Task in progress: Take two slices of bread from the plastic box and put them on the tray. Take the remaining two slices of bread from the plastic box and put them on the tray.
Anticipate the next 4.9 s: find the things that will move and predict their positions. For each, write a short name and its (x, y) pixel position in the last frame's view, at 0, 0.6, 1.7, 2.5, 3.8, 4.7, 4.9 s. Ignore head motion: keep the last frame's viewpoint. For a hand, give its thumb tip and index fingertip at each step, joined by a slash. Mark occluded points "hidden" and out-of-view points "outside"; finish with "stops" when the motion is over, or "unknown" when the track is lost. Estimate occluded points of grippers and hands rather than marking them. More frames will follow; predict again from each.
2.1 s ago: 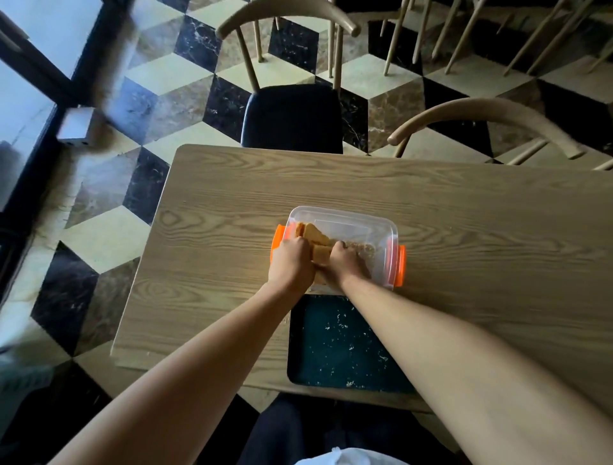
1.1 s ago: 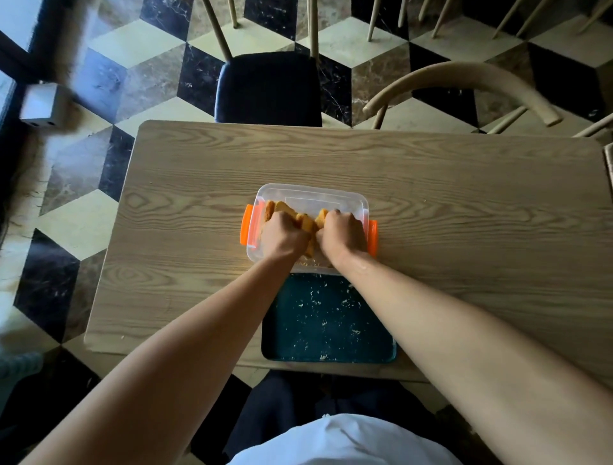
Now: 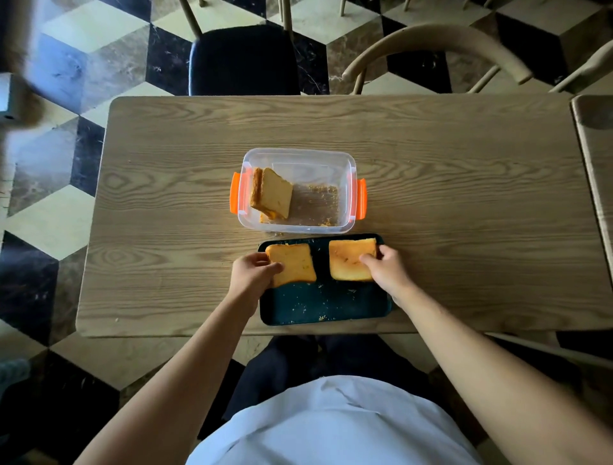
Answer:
golden bread slice: (258, 190) (258, 190) (258, 190) (258, 190) (285, 190) (264, 206) (271, 275)
pale bread slice: (276, 194) (276, 194) (276, 194) (278, 189) (301, 193) (343, 200) (370, 267)
left hand: (283, 268)/(275, 260) (313, 271)/(294, 262) (307, 265)/(294, 254) (270, 250)/(265, 234) (300, 192)/(277, 177) (242, 212)/(241, 206) (247, 280)/(260, 266)
right hand: (360, 257)/(363, 253) (326, 265)/(346, 254) (316, 252)/(319, 245) (255, 188)/(286, 178) (300, 183)/(293, 189) (369, 186)/(358, 189) (392, 255)/(376, 251)

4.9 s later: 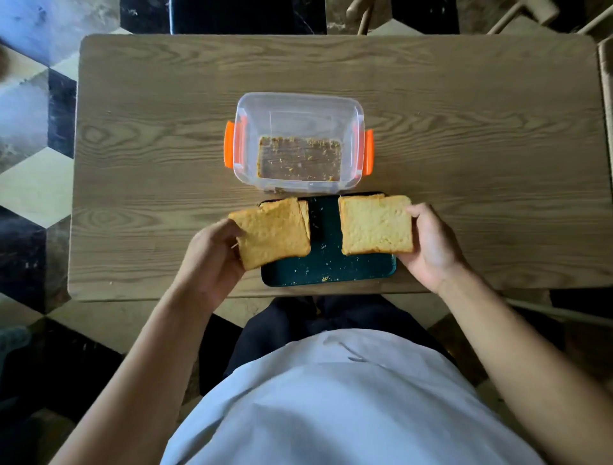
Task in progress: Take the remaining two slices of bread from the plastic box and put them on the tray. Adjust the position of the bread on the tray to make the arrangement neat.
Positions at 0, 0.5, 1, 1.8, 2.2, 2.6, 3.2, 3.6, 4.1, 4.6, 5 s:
golden bread slice: (272, 233) (295, 267) (293, 262) (294, 264) (294, 264) (294, 264) (289, 260) stops
pale bread slice: (376, 224) (368, 259) stops
left hand: (247, 236)/(261, 222) (278, 262)/(283, 259) (267, 251)/(268, 261) (272, 236)/(264, 216) (274, 240)/(264, 213) (272, 240)/(259, 215) (281, 277)/(263, 252) (279, 276)/(262, 252) (268, 267)/(255, 251) (341, 239)/(333, 228) (350, 219)/(343, 215)
right hand: (402, 210)/(384, 206) (377, 250)/(381, 244) (385, 244)/(395, 233) (303, 241)/(308, 205) (304, 236)/(308, 201) (304, 235)/(312, 204) (311, 264)/(316, 253) (312, 264)/(316, 254) (318, 262)/(318, 253) (390, 243)/(392, 231) (385, 225)/(388, 215)

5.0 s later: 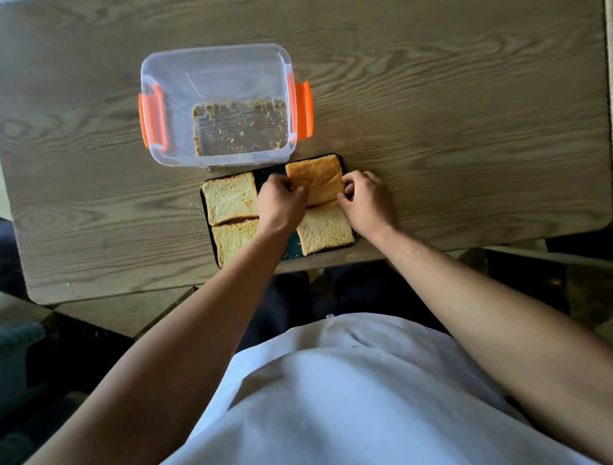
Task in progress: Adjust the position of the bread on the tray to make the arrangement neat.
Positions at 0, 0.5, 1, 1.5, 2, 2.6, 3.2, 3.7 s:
left hand: (300, 190)/(294, 187) (291, 201)/(283, 189) (303, 219)/(298, 213) (306, 227)/(298, 218) (308, 221)/(299, 199) (275, 240)/(274, 212) (271, 224)/(264, 195) (253, 226)/(234, 187)
right hand: (342, 192)/(345, 181) (345, 204)/(343, 190) (348, 215)/(349, 198) (348, 219)/(352, 204) (337, 225)/(338, 203) (294, 229)/(289, 199) (282, 220)/(288, 181) (288, 215)/(303, 165)

